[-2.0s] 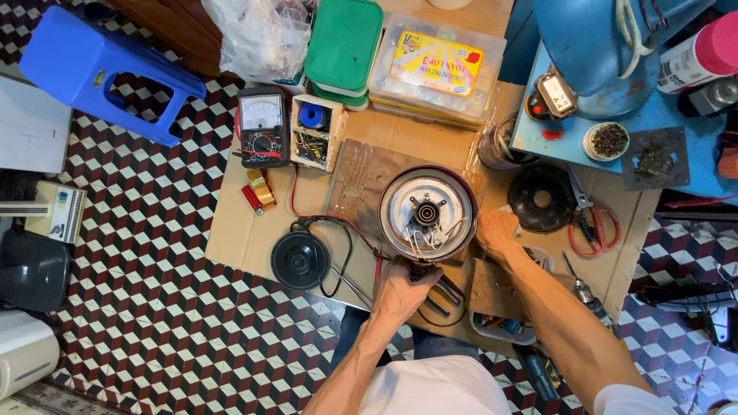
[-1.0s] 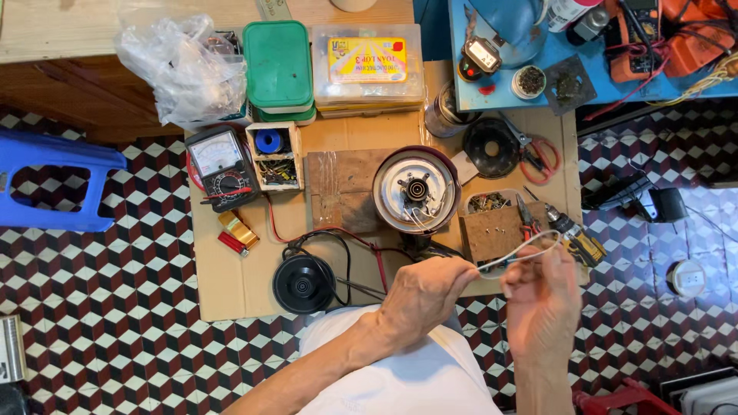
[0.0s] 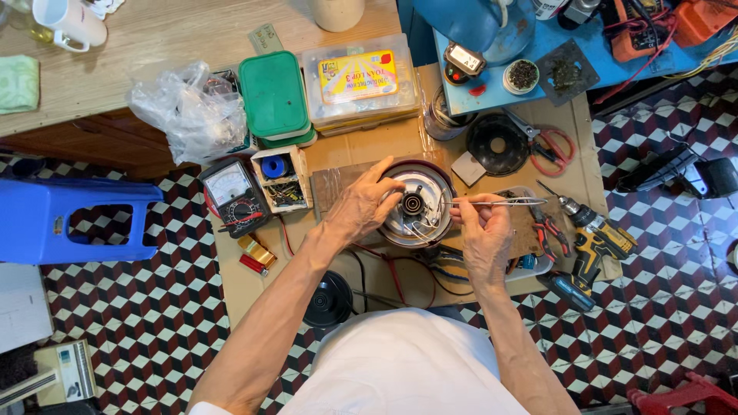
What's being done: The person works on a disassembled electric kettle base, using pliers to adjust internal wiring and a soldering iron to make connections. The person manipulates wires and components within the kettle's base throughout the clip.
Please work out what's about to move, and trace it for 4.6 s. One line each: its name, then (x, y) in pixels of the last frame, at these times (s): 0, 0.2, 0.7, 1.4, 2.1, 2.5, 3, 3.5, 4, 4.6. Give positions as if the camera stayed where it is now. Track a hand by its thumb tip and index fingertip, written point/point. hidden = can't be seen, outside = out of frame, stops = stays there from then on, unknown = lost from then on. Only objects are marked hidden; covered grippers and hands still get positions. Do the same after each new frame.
upturned electric kettle with exposed wiring: (413, 204) (412, 205) (408, 210) (385, 187) (393, 186) (394, 184) (395, 183) (396, 184) (396, 183) (400, 178)
looped white wire: (507, 202) (507, 199) (501, 189) (480, 161) (493, 190) (442, 219) (430, 228) (436, 231) (438, 228) (439, 218)
left hand: (396, 199)/(400, 186) (395, 209)/(395, 185) (394, 236)/(395, 195) (384, 215)/(368, 180) (382, 205)/(372, 185) (372, 191)/(373, 174) (376, 188)/(371, 183) stops
right hand: (465, 201)/(471, 198) (464, 197)/(471, 194) (460, 188)/(465, 183) (444, 161)/(450, 157) (459, 187)/(466, 184) (410, 216)/(412, 207) (413, 214)/(415, 206) stops

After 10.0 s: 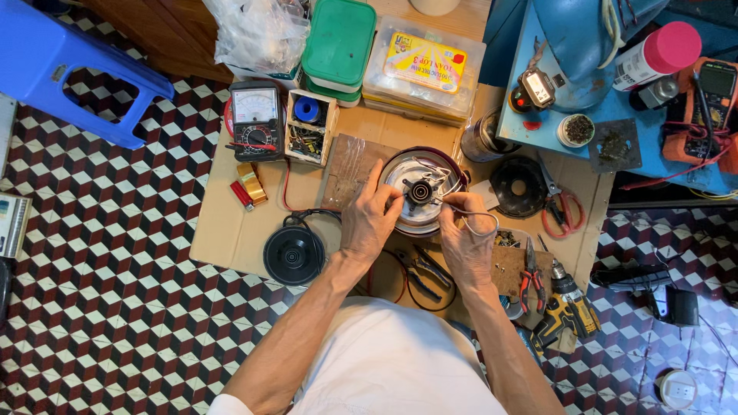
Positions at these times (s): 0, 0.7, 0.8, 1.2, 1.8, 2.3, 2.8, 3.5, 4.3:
looped white wire: (474, 217) (471, 213) (470, 212) (468, 211) (473, 210) (474, 211) (480, 216) (468, 197) (467, 198)
right hand: (444, 204)/(448, 200) (440, 205)/(443, 200) (440, 205)/(443, 200) (443, 204)/(446, 199) (443, 206)/(444, 201) (443, 206)/(443, 201) (446, 203)/(448, 199) (439, 187)/(440, 184) (439, 186)/(440, 183)

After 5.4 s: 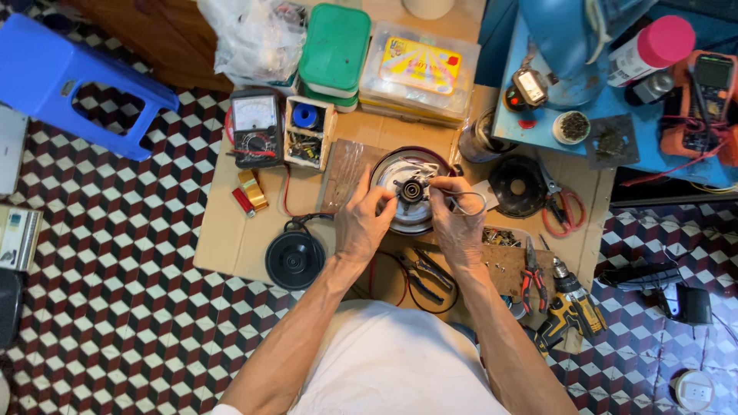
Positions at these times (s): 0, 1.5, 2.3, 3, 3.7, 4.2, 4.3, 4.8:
upturned electric kettle with exposed wiring: (412, 191) (423, 175) (409, 191) stops
looped white wire: (464, 197) (589, 262) (465, 208) (458, 193) (447, 189) (446, 186) (446, 186) (474, 206)
left hand: (393, 199)/(388, 197) (530, 136)/(529, 129) (396, 169)/(395, 154) (384, 187)/(386, 163) (387, 186)/(399, 172) (390, 187)/(402, 174) (391, 188)/(400, 175) (388, 184)/(395, 173)
right hand: (429, 190)/(431, 185) (551, 239)/(551, 234) (427, 187)/(432, 185) (420, 188)/(423, 186) (417, 183)/(421, 181) (418, 184)/(422, 181) (419, 184)/(423, 180) (439, 192)/(444, 192)

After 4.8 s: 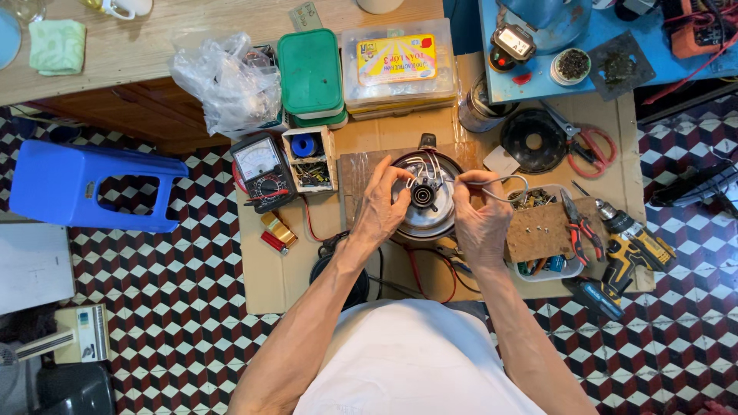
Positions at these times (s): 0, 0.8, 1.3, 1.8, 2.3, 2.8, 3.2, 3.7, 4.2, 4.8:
looped white wire: (498, 184) (490, 187) (495, 184) (491, 189) (498, 184) (498, 185) (495, 191) (496, 191) (495, 190) (517, 202)
left hand: (405, 189)/(408, 175) (436, 207)/(433, 178) (434, 206)/(434, 182) (430, 205)/(429, 182) (432, 204)/(423, 175) (432, 204)/(423, 175) (429, 204)/(418, 178) (428, 206)/(417, 179) (428, 206)/(417, 179) (430, 203)/(425, 176)
right hand: (458, 182)/(463, 180) (460, 184)/(464, 182) (455, 185)/(457, 183) (454, 186)/(458, 183) (455, 185)/(458, 185) (456, 188)/(459, 185) (454, 187)/(456, 184) (451, 189)/(455, 187) (452, 191)/(456, 188) (471, 192)/(476, 188)

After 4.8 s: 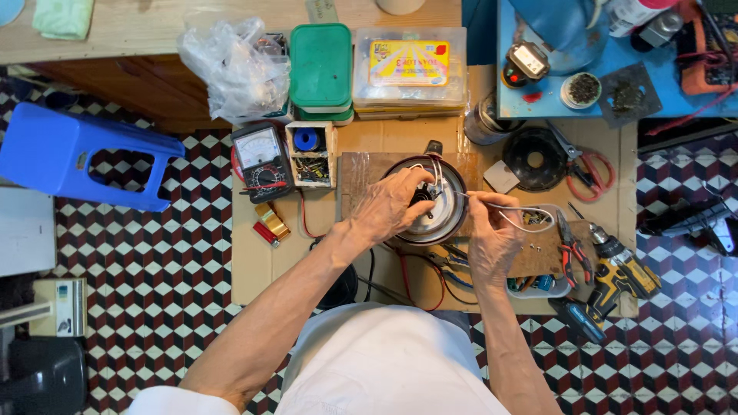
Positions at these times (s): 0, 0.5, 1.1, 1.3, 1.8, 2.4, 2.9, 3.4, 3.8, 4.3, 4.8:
upturned electric kettle with exposed wiring: (423, 199) (423, 194) (415, 190) (417, 191) (421, 186) stops
looped white wire: (519, 213) (468, 194) (443, 181) (445, 180) (451, 161) (452, 160) (454, 162) stops
left hand: (431, 205)/(430, 177) (405, 206)/(394, 182) (421, 205)/(405, 169) (420, 202)/(405, 169) (425, 201)/(413, 169) (428, 202)/(415, 170) (428, 207)/(413, 172) (429, 204)/(418, 167) stops
right hand: (473, 198)/(479, 195) (437, 189)/(443, 187) (421, 181)/(427, 180) (422, 181)/(428, 178) (424, 171)/(432, 166) (432, 171)/(438, 166) stops

